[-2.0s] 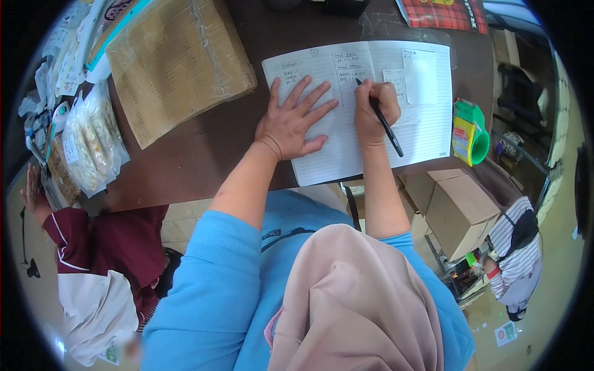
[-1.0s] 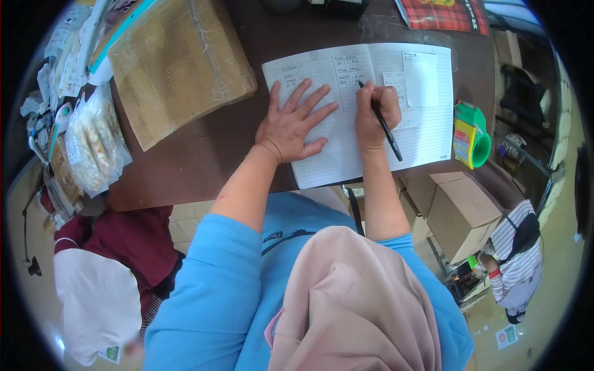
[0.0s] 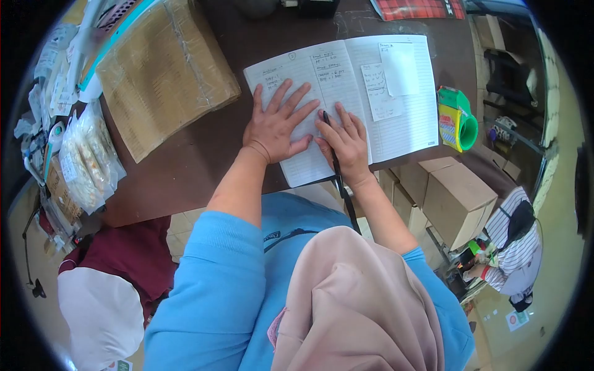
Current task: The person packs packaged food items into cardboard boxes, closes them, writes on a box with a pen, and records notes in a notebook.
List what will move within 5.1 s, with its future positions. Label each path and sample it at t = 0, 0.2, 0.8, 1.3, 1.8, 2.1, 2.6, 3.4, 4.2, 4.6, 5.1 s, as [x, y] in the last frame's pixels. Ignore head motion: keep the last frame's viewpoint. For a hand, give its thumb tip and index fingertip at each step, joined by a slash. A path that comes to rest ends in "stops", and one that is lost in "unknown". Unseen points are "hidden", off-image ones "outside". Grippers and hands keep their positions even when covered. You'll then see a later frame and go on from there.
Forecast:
black pen: [334, 155] [358, 158] [400, 144] [400, 139] [397, 138] [398, 136] [397, 139] [399, 133] [393, 126] [359, 112] [355, 113]
right hand: [319, 137]/[319, 122] [346, 135]/[347, 123] [400, 123]/[401, 114] [396, 120]/[399, 110] [395, 122]/[394, 110] [397, 119]/[395, 106] [396, 122]/[396, 110] [397, 115]/[396, 104] [370, 99]/[369, 86] [330, 85]/[339, 95] [331, 83]/[339, 95]

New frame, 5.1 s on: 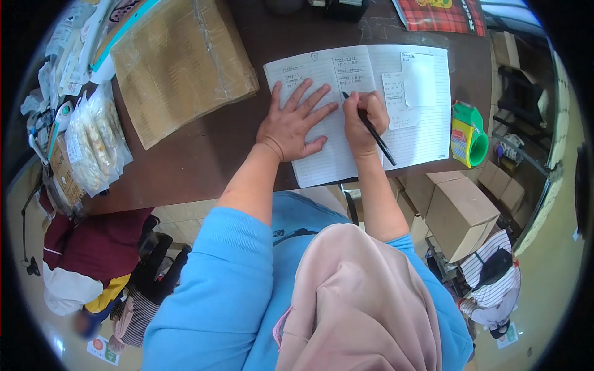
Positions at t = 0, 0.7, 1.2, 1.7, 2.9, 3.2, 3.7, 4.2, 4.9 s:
black pen: [369, 127] [370, 123] [370, 122] [377, 121] [385, 111] [388, 111] stops
right hand: [350, 93]/[356, 107] [351, 89]/[357, 101] [352, 88]/[356, 98] [358, 88]/[364, 103] [363, 78]/[367, 94] [366, 77]/[369, 94] [368, 80]/[371, 96] stops

